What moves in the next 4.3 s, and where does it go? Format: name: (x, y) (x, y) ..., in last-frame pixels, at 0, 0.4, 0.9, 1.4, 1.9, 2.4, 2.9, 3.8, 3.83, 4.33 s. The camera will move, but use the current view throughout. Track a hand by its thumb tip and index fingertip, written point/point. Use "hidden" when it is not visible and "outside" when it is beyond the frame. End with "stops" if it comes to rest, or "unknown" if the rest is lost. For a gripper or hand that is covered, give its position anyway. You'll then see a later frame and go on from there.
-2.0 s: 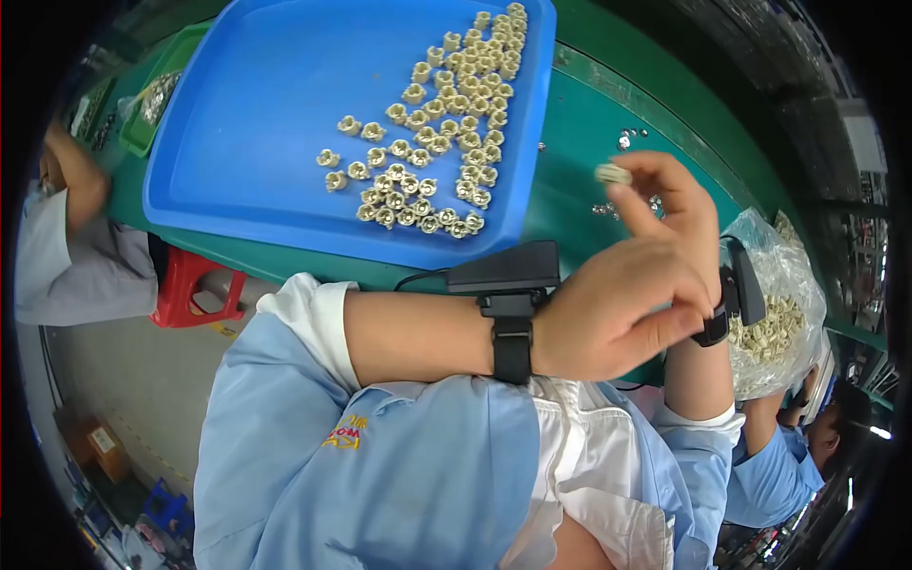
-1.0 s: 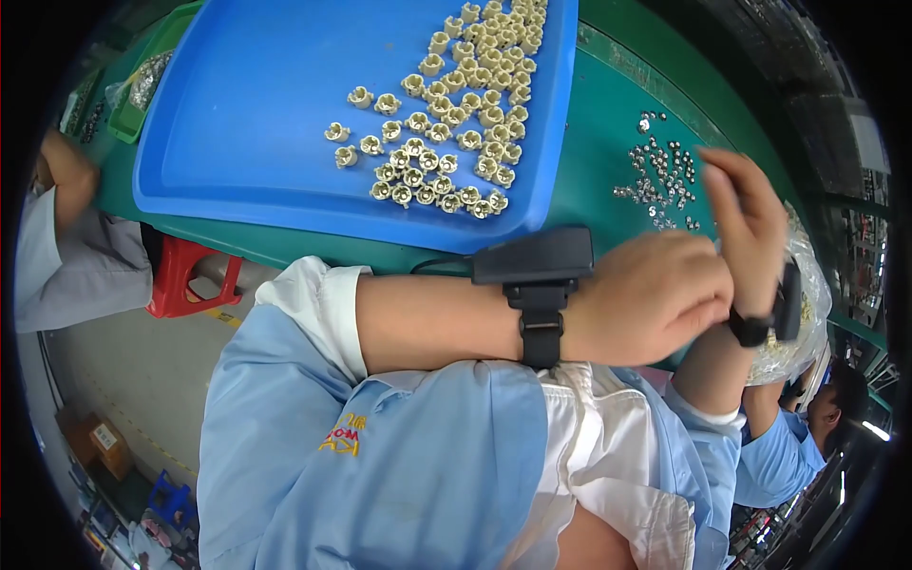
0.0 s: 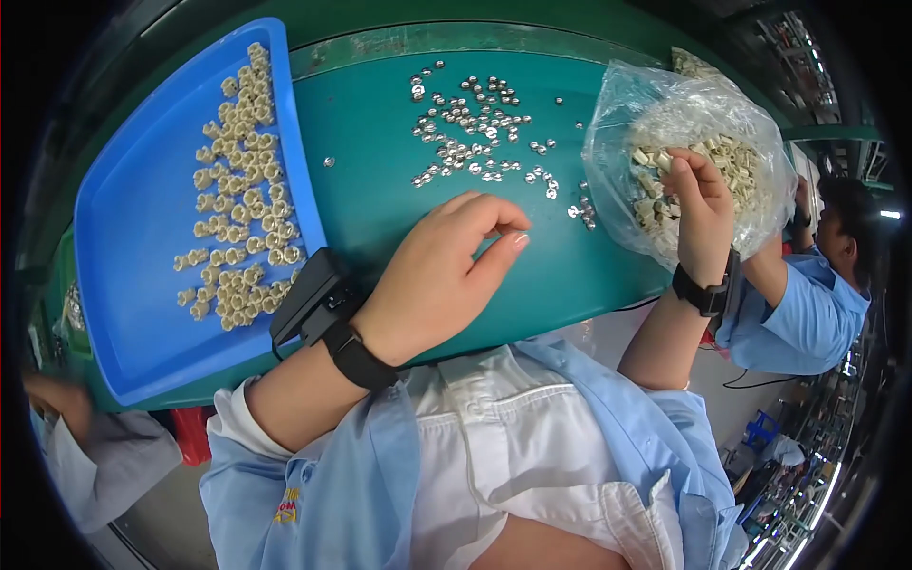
cream plastic socket: (664, 161) (512, 200) (434, 164) (432, 161) (441, 161) (443, 163) (447, 166) (453, 182) (453, 182) (455, 194)
small silver metal disc: hidden hidden hidden hidden (493, 136) (487, 137) (492, 139) (469, 178) (468, 180) hidden
left hand: (521, 246)/(522, 232) (503, 197)/(507, 178) (413, 161)/(435, 149) (412, 160)/(422, 147) (422, 160)/(432, 150) (424, 162)/(434, 152) (421, 158)/(439, 152) (424, 155)/(447, 167) (426, 156)/(448, 167) (438, 167)/(452, 179)
right hand: (672, 162)/(668, 151) (534, 212)/(532, 184) (501, 135)/(497, 119) (488, 155)/(485, 142) (503, 138)/(495, 133) (501, 140)/(497, 132) (503, 139)/(493, 128) (486, 172)/(473, 162) (483, 175)/(472, 165) (465, 192)/(468, 187)

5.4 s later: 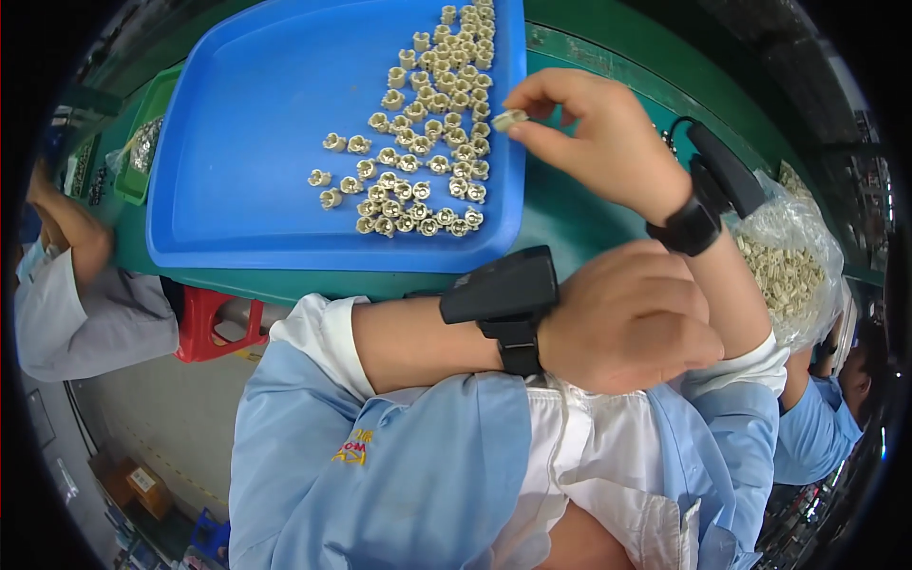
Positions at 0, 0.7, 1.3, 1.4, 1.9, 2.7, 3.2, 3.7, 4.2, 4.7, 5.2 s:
cream plastic socket: (509, 121) (372, 103) hidden hidden hidden hidden hidden hidden hidden hidden hidden
cream plastic socket: hidden hidden hidden hidden hidden (660, 213) (652, 199) (642, 186) (636, 187) (635, 200) (642, 195)
small silver metal disc: hidden hidden hidden hidden hidden hidden hidden (675, 186) (651, 186) hidden hidden
left hand: (693, 337)/(706, 334) (711, 331)/(718, 325) (676, 273)/(678, 260) (671, 291)/(673, 276) (652, 273)/(654, 264) (658, 221)/(652, 203) unknown
right hand: (523, 130)/(520, 108) (374, 101)/(378, 82) (699, 140)/(695, 137) (744, 207)/(740, 205) (729, 253)/(734, 247) (682, 230)/(689, 207) (665, 211)/(670, 206) (681, 196)/(674, 182) (661, 192)/(649, 173) (645, 207)/(645, 195) (641, 217)/(654, 189)

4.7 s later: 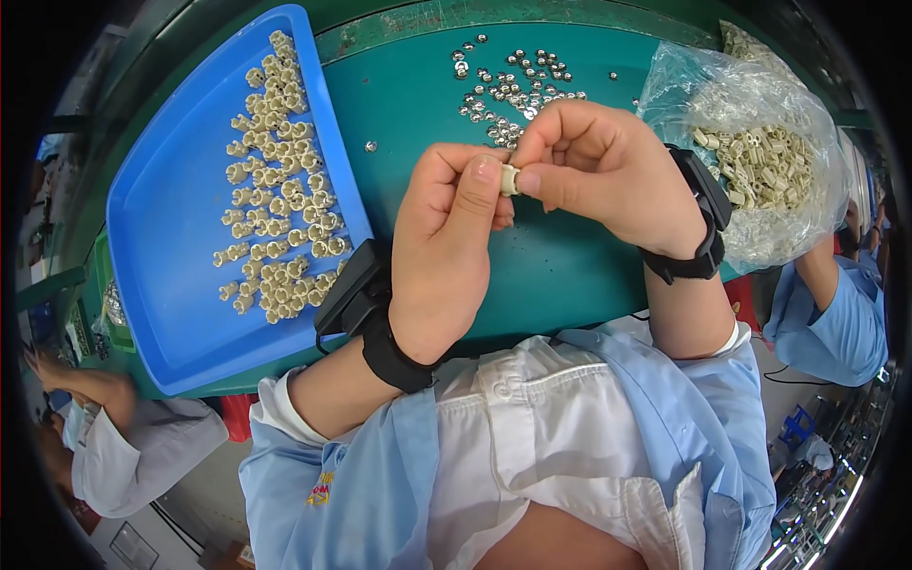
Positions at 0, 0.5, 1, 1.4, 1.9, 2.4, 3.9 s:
cream plastic socket: (509, 180) (501, 180) (415, 112) (304, 256) (312, 259) (315, 267) (315, 267)
left hand: (483, 160)/(506, 165) (457, 160)/(498, 156) (601, 314)/(603, 281) (624, 396)/(621, 400) (627, 397)/(626, 394) (602, 272)/(602, 250) (567, 221)/(560, 183)
right hand: (528, 181)/(525, 165) (513, 208)/(515, 164) (442, 124)/(428, 95) (323, 242)/(303, 234) (335, 253)/(310, 242) (642, 95)/(640, 87) (609, 143)/(600, 109)

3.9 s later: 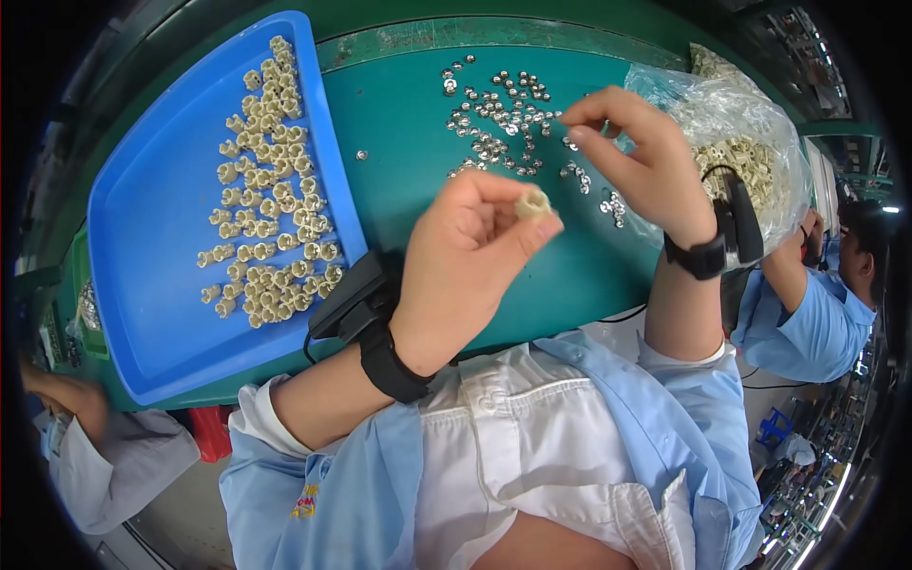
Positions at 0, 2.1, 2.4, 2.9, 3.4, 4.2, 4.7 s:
cream plastic socket: (533, 205) (565, 255) (565, 255) (551, 230) (526, 197) (532, 203) (539, 211)
small silver metal disc: hidden hidden hidden (555, 145) (546, 167) (550, 199) (554, 200)
left hand: (545, 221)/(538, 188) (574, 275)/(570, 249) (574, 275)/(570, 249) (559, 249)/(557, 224) (532, 205)/(534, 181) (531, 214)/(531, 182) (537, 229)/(534, 195)
right hand: (582, 154)/(574, 123) (557, 174)/(557, 163) (562, 178)/(562, 167) (566, 153)/(573, 152) (566, 164)/(562, 155) (555, 206)/(549, 188) (572, 204)/(569, 195)

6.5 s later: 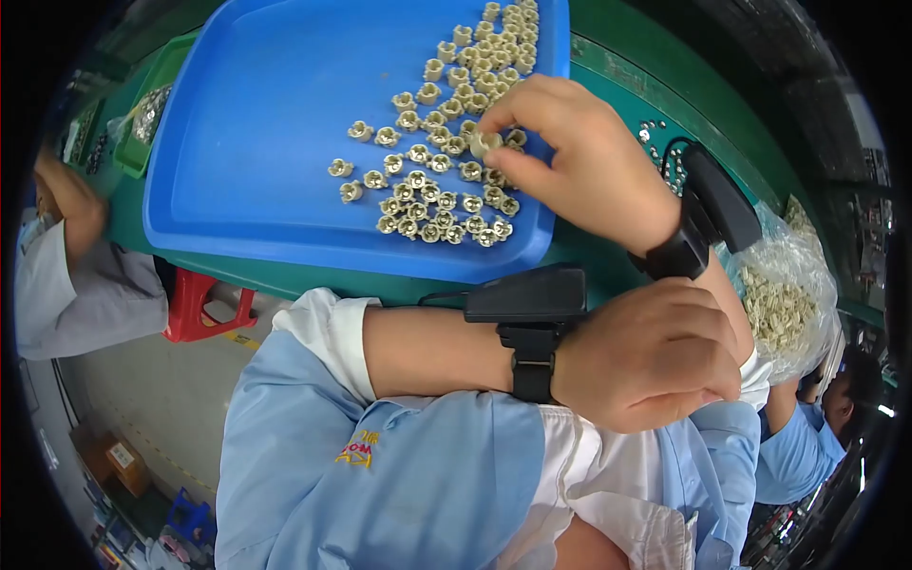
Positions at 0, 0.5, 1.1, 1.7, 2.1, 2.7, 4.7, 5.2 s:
cream plastic socket: (484, 142) (458, 69) hidden hidden hidden hidden hidden hidden
cream plastic socket: hidden hidden hidden hidden hidden (691, 261) (661, 239) (662, 239)
left hand: (711, 388)/(733, 390) (722, 381)/(733, 381) (723, 369)/(732, 369) (657, 354)/(662, 340) (665, 325)/(666, 311) (684, 254)/(687, 245) (656, 227)/(662, 228) (656, 225)/(657, 228)
right hand: (501, 152)/(500, 128) (457, 77)/(460, 55) (521, 72)/(516, 51) (749, 301)/(753, 295) (740, 302)/(751, 289) (691, 283)/(708, 251) (686, 233)/(682, 219) (680, 244)/(678, 230)

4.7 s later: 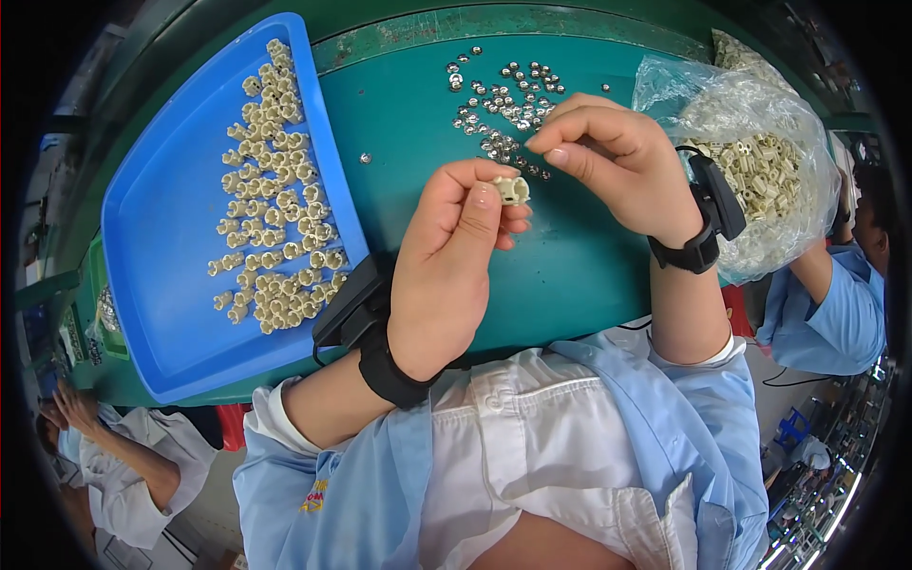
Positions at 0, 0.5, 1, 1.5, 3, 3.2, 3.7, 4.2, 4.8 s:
cream plastic socket: (510, 190) (514, 188) (515, 194) (508, 189) (303, 100) (304, 107) hidden hidden hidden
small silver metal disc: (533, 148) (524, 172) hidden hidden hidden hidden hidden hidden hidden
left hand: (486, 184)/(511, 174) (489, 181)/(507, 175) (497, 179)/(510, 180) (479, 174)/(507, 175) (605, 322)/(605, 315) (603, 328)/(593, 322) (614, 284)/(614, 265) (579, 277)/(578, 255) (565, 252)/(567, 236)
right hand: (557, 155)/(541, 141) (542, 178)/(531, 164) (536, 189)/(534, 179) (527, 185)/(519, 174) (310, 99)/(303, 85) (313, 103)/(306, 90) (429, 51)/(417, 43) (700, 180)/(704, 169) (665, 209)/(663, 170)

